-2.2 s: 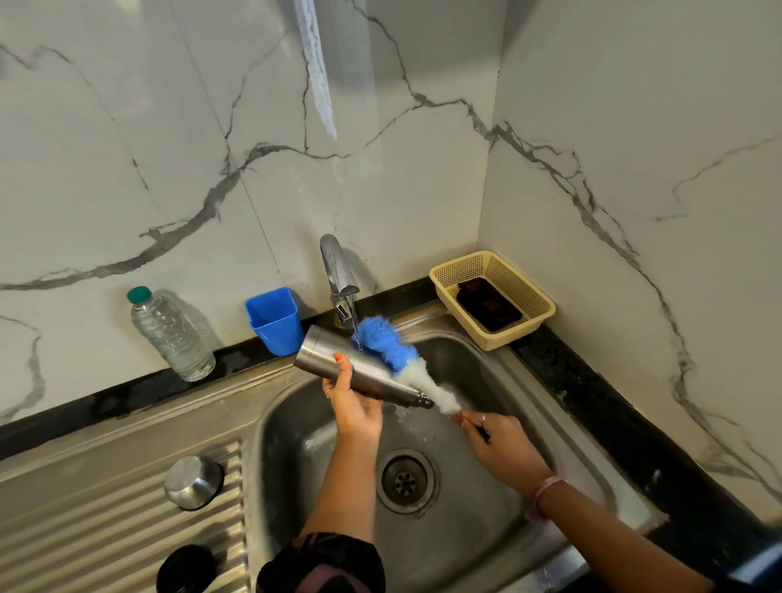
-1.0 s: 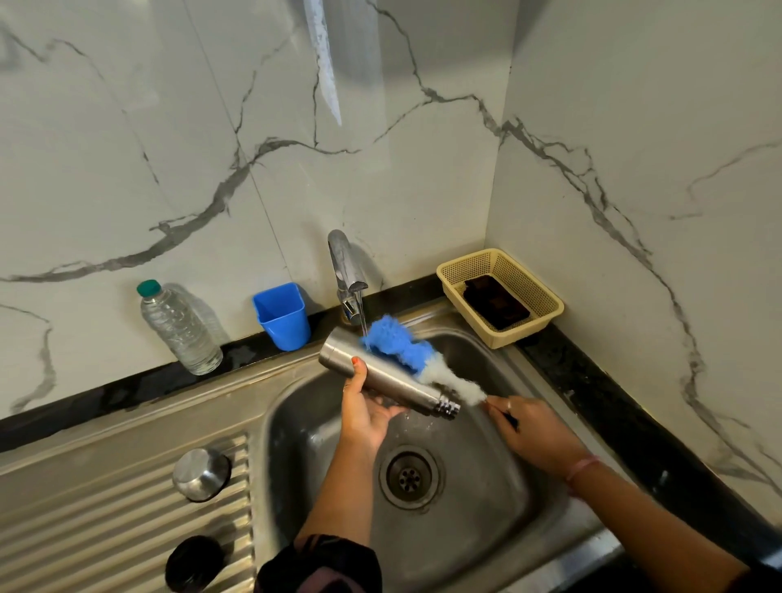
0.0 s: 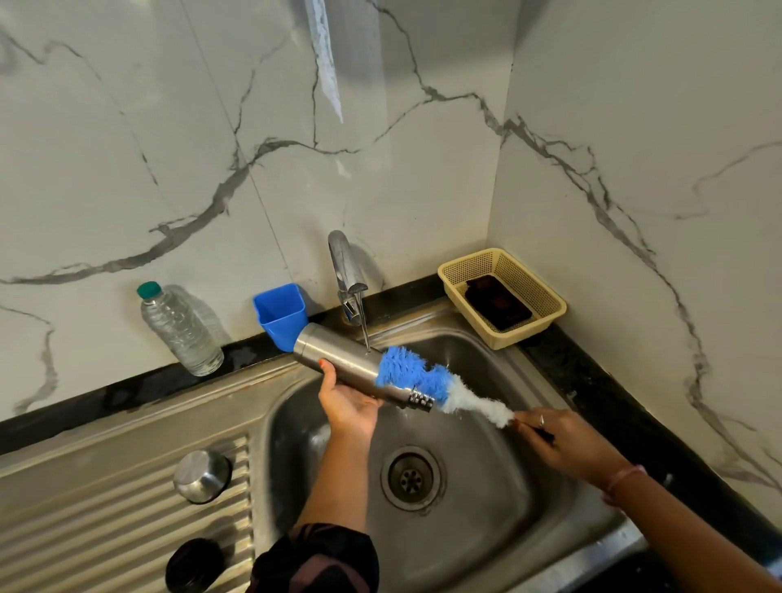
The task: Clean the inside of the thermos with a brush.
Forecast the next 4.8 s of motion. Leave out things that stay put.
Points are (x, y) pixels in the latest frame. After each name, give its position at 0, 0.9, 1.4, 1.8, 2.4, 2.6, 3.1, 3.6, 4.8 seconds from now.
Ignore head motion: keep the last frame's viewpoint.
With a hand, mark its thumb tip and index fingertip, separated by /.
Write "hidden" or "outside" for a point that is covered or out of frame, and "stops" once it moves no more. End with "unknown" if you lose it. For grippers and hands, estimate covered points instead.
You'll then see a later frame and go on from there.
stainless steel thermos: (360, 368) (392, 393) (389, 390) (398, 394) (344, 376) (338, 381) (302, 403) (297, 395) (304, 389)
blue and white bottle brush: (452, 391) (415, 371) (421, 379) (409, 368) (445, 382) (451, 376) (411, 390) (404, 379) (407, 373)
left hand: (334, 358)/(355, 353) (373, 365)/(383, 368) (366, 365)/(379, 367) (375, 366)/(380, 368) (329, 366)/(327, 375) (336, 371)/(321, 379) (303, 385)/(288, 405) (300, 378)/(285, 397) (306, 379)/(294, 386)
right hand: (512, 427)/(501, 418) (471, 406)/(460, 402) (477, 418)/(465, 413) (467, 410)/(456, 407) (497, 430)/(488, 426) (501, 416)/(501, 418) (472, 432)/(452, 405) (452, 414)/(446, 412) (466, 403)/(462, 417)

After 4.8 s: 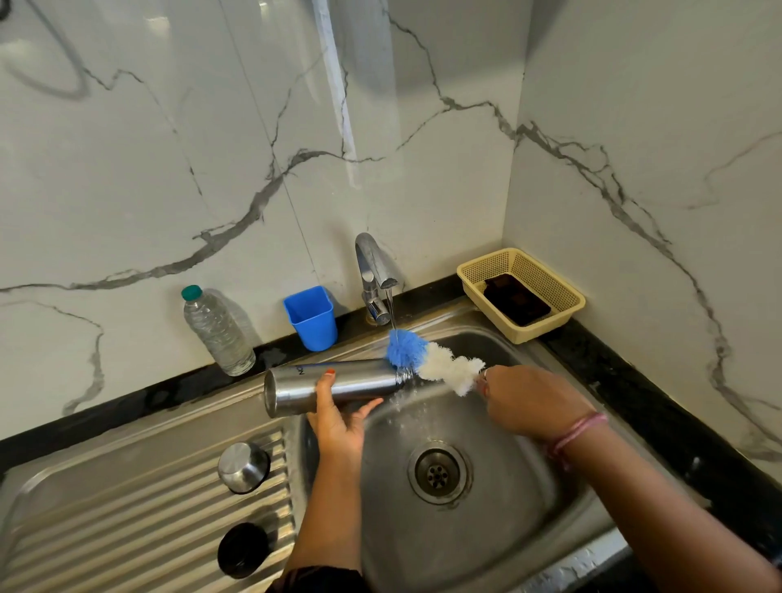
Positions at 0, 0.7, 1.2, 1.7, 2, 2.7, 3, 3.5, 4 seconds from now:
blue and white bottle brush: (437, 362) (421, 354) (419, 358) (430, 353) (444, 363) (432, 346) (433, 348) (431, 335) (445, 344)
left hand: (339, 373)/(326, 382) (336, 366)/(322, 385) (338, 360)/(324, 381) (337, 359)/(327, 385) (335, 364)/(321, 386) (331, 361)/(327, 383) (341, 362)/(329, 386) (352, 355)/(333, 374) (353, 361)/(334, 374)
right hand: (495, 388)/(492, 402) (476, 384)/(464, 386) (469, 387)/(458, 383) (484, 380)/(479, 388) (509, 379)/(505, 387) (489, 373)/(486, 383) (493, 368)/(494, 377) (494, 357)/(490, 360) (507, 356)/(509, 364)

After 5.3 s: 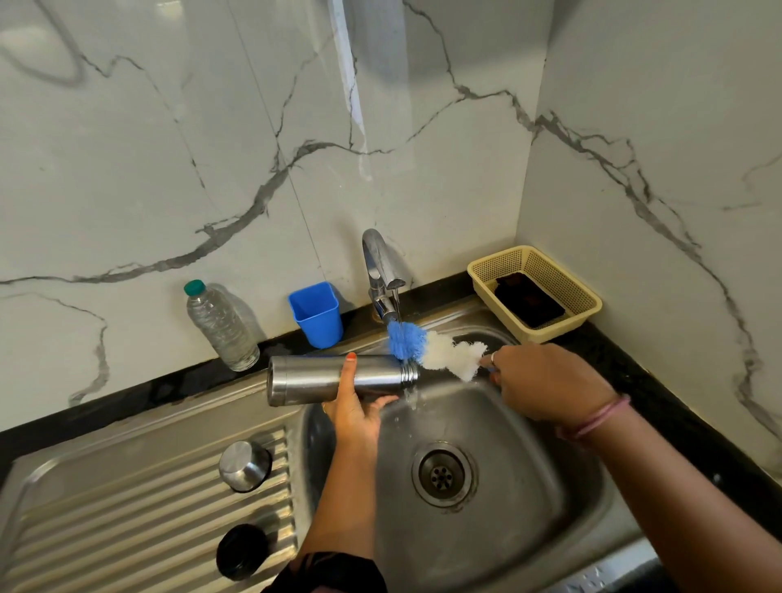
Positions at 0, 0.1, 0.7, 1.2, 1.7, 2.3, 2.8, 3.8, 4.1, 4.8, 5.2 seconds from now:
stainless steel thermos: (340, 378) (340, 380) (345, 387) (348, 390) (349, 389) (348, 383) (346, 380) (348, 379) (341, 381) (370, 364) (396, 360)
blue and white bottle brush: (439, 351) (446, 358) (438, 362) (444, 367) (440, 368) (451, 360) (449, 365) (445, 356) (448, 365) (486, 341) (492, 339)
left hand: (360, 362)/(339, 377) (359, 363)/(339, 378) (359, 372)/(345, 386) (362, 380)/(348, 388) (361, 373)/(349, 383) (364, 375)/(347, 380) (357, 370)/(343, 379) (361, 371)/(344, 377) (355, 374)/(340, 377) (384, 361)/(360, 357) (401, 355)/(385, 352)
right hand: (504, 368)/(502, 374) (518, 367)/(512, 372) (493, 387)/(492, 396) (503, 390)/(498, 399) (501, 388)/(495, 398) (513, 384)/(509, 391) (513, 382)/(509, 394) (500, 384)/(490, 387) (509, 381)/(507, 392) (535, 384)/(529, 386) (541, 383)/(535, 386)

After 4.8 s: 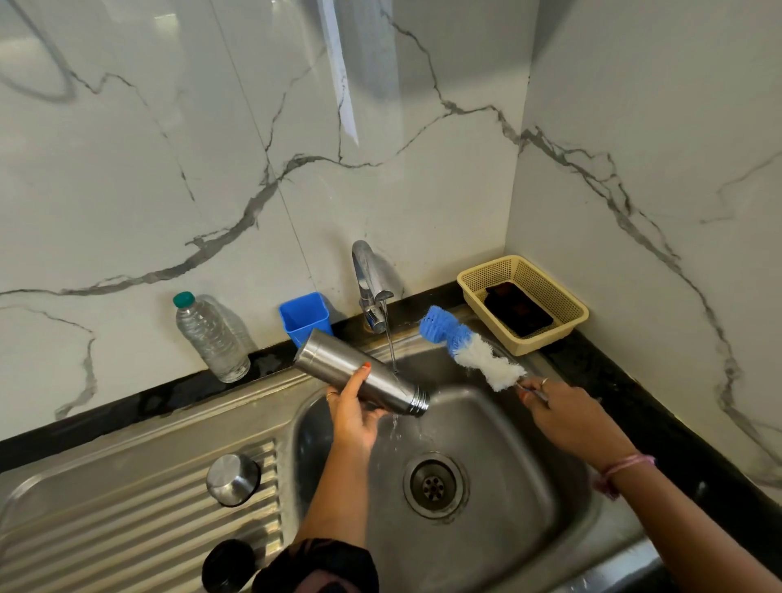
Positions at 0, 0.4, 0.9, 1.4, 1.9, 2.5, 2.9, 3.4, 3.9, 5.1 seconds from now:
stainless steel thermos: (360, 374) (386, 370) (401, 377) (405, 392) (404, 383) (400, 372) (402, 360) (401, 361) (401, 361) (391, 434)
blue and white bottle brush: (474, 351) (480, 348) (479, 339) (475, 338) (475, 343) (475, 343) (477, 337) (473, 340) (472, 344) (473, 389)
left hand: (374, 371)/(351, 368) (391, 366)/(376, 362) (414, 373)/(395, 364) (424, 395)/(397, 377) (427, 392)/(392, 370) (422, 391)/(381, 347) (424, 385)/(378, 320) (418, 380)/(390, 331) (417, 381)/(383, 323) (401, 426)/(361, 415)
right hand: (523, 394)/(517, 396) (528, 393)/(523, 395) (526, 384)/(522, 390) (522, 382)/(516, 383) (521, 388)/(514, 388) (519, 387)/(516, 392) (519, 382)/(515, 388) (515, 384)/(512, 387) (514, 386)/(508, 388) (536, 432)/(529, 426)

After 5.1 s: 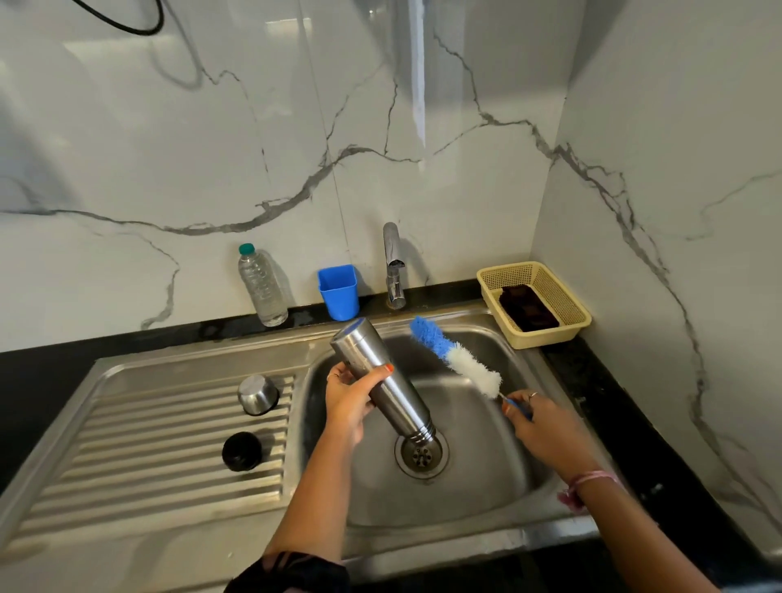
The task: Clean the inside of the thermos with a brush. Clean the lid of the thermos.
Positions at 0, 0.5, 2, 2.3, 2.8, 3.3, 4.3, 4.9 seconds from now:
stainless steel thermos: (384, 380) (382, 378) (139, 345) (137, 366) (143, 367) (152, 364) stops
blue and white bottle brush: (461, 359) (455, 366) (353, 374) (348, 376) (345, 374) (344, 373) (340, 384) (350, 397)
left hand: (391, 373)/(363, 363) (395, 366)/(351, 352) (153, 343)/(111, 335) (163, 366)/(112, 352) (171, 371)/(119, 356) (176, 367)/(130, 349) (185, 400)/(131, 382) (258, 466)/(240, 429)
right hand: (507, 404)/(504, 400) (506, 411)/(502, 406) (369, 430)/(373, 431) (365, 429)/(368, 431) (362, 426)/(363, 429) (362, 425)/(365, 427) (359, 438)/(358, 441) (370, 455)/(367, 457)

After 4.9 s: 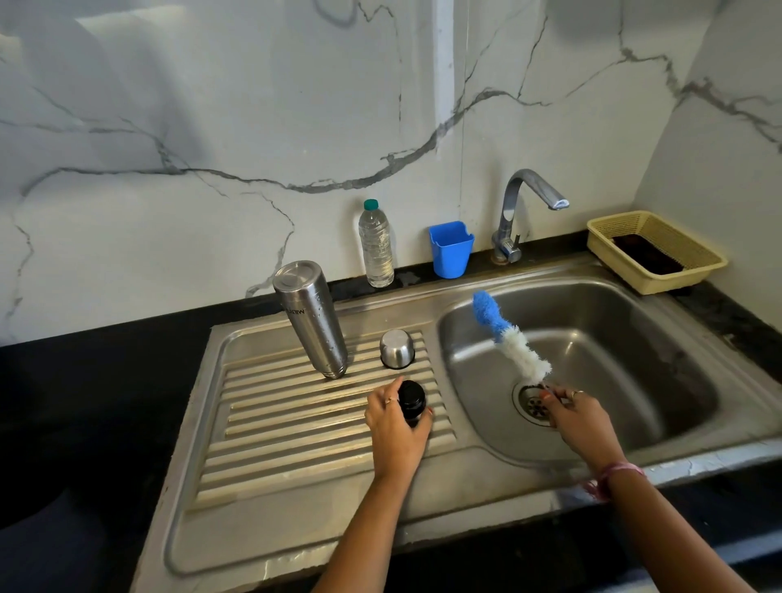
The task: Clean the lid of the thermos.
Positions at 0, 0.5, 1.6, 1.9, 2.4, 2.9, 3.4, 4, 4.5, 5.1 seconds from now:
blue and white bottle brush: (513, 341) (561, 326) (606, 275) (599, 279) (591, 283) (591, 297) (596, 304) (596, 303) (591, 292) (594, 287)
black thermos lid: (411, 401) (451, 375) hidden hidden hidden (513, 307) (519, 307) stops
chrome faucet handle: (511, 248) (511, 248) (521, 235) (518, 235) (516, 233) (516, 240) stops
left hand: (430, 411)/(402, 378) (474, 384)/(444, 350) (546, 266)/(526, 232) (539, 264)/(520, 232) (535, 279)/(516, 248) (526, 297)/(510, 306) (527, 289)/(516, 303) (526, 293)/(510, 304) (527, 293)/(511, 299) (524, 288)/(517, 298)
right hand: (547, 393)/(541, 396) (594, 379)/(586, 391) (647, 319)/(637, 325) (641, 321)/(632, 331) (632, 323)/(622, 333) (646, 329)/(636, 339) (656, 333)/(632, 327) (665, 338)/(634, 333) (653, 323)/(634, 329) (651, 316)/(624, 283)

